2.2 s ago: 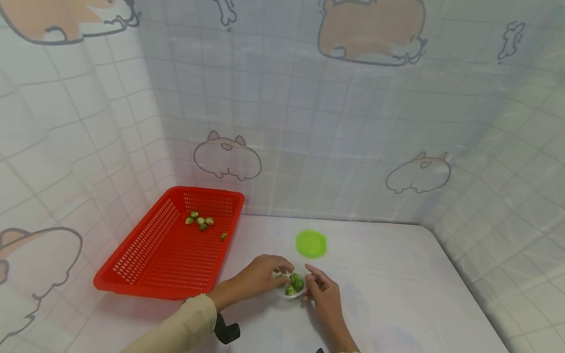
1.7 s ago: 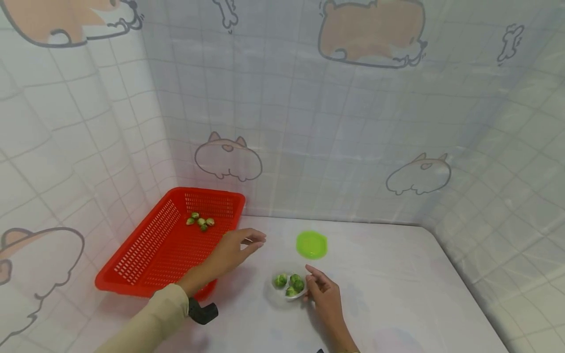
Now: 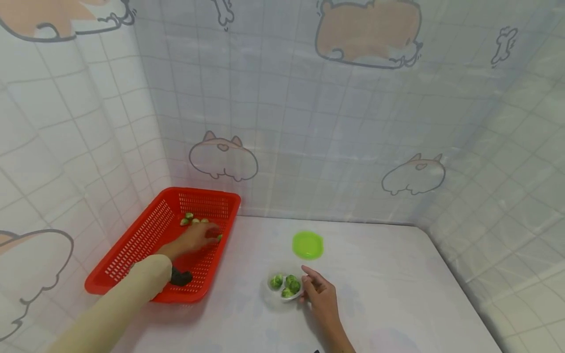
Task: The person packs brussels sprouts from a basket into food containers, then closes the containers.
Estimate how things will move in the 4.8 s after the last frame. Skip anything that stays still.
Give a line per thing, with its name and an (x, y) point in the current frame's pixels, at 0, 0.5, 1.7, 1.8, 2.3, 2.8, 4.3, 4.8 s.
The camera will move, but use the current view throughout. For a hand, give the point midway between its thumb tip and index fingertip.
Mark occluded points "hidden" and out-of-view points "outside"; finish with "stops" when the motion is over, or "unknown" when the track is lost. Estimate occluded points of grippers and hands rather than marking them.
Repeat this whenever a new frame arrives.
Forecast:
small brussels sprout: (220, 237) (220, 237) (220, 237) (220, 237) (216, 236) (213, 232) (222, 228) (236, 231)
left hand: (211, 236) (213, 240) (213, 239) (212, 239) (207, 237) (203, 235) (213, 232) (227, 236)

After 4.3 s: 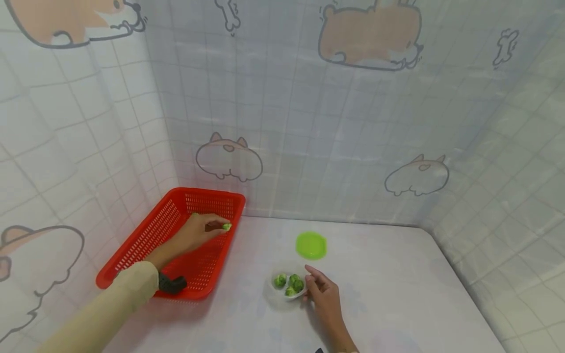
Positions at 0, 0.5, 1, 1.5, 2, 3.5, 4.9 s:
small brussels sprout: (227, 227) (241, 229) (265, 244) (283, 259) (293, 270) (291, 273) (288, 273)
left hand: (218, 230) (231, 234) (257, 250) (275, 265) (285, 275) (288, 276) (217, 222)

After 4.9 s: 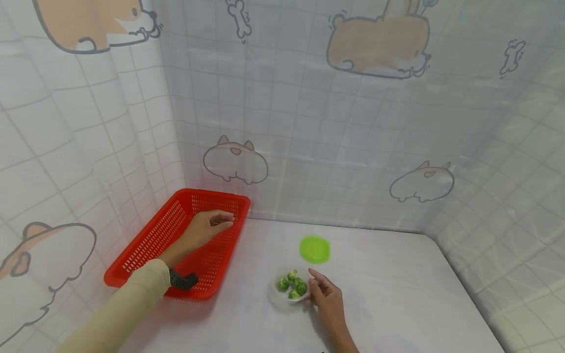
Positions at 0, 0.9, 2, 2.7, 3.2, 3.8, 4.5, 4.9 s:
small brussels sprout: (196, 222) (196, 222) (196, 222) (198, 226) (197, 224) (202, 222) (222, 221) (236, 227)
left hand: (224, 223) (187, 221) (189, 224) (189, 228) (189, 224) (194, 223) (214, 225) (228, 229)

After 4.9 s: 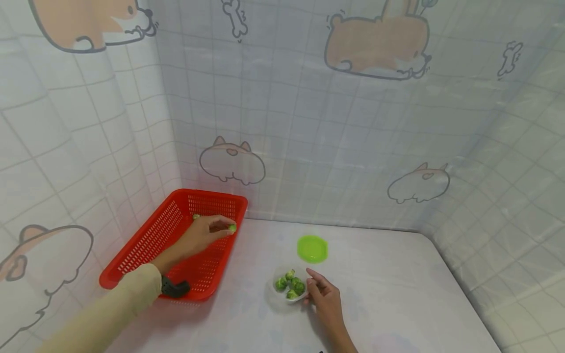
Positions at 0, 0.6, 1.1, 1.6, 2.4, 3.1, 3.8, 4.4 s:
small brussels sprout: (232, 228) (253, 242) (270, 259) (284, 275) (289, 294) (288, 295) stops
left hand: (224, 230) (245, 246) (263, 263) (278, 280) (284, 299) (284, 295) (272, 268) (245, 232)

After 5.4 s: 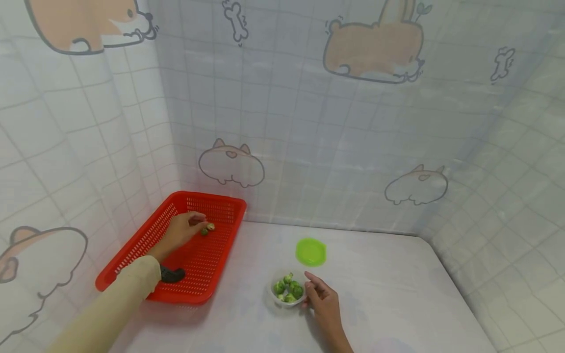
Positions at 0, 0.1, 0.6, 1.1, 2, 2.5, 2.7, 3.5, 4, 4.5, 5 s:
small brussels sprout: (204, 231) (204, 231) (204, 231) (205, 231) (206, 230) (208, 228) (209, 228) (216, 225) (227, 227) (247, 233) (265, 246)
left hand: (197, 223) (196, 223) (192, 229) (195, 232) (198, 234) (198, 232) (198, 231) (207, 229) (217, 229) (238, 236) (256, 249)

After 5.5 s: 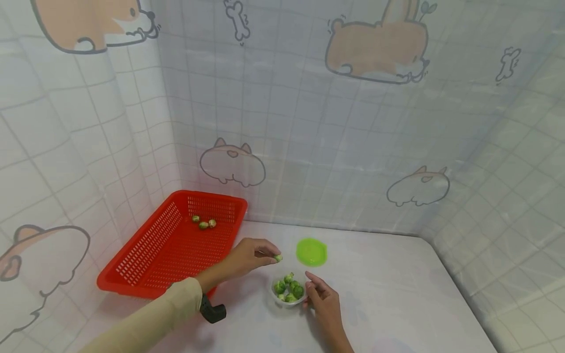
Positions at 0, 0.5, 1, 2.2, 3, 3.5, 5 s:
small brussels sprout: (278, 258) (293, 271) (298, 276) stops
left hand: (270, 261) (285, 274) (290, 280) (292, 284) (281, 264) (254, 236) (195, 223)

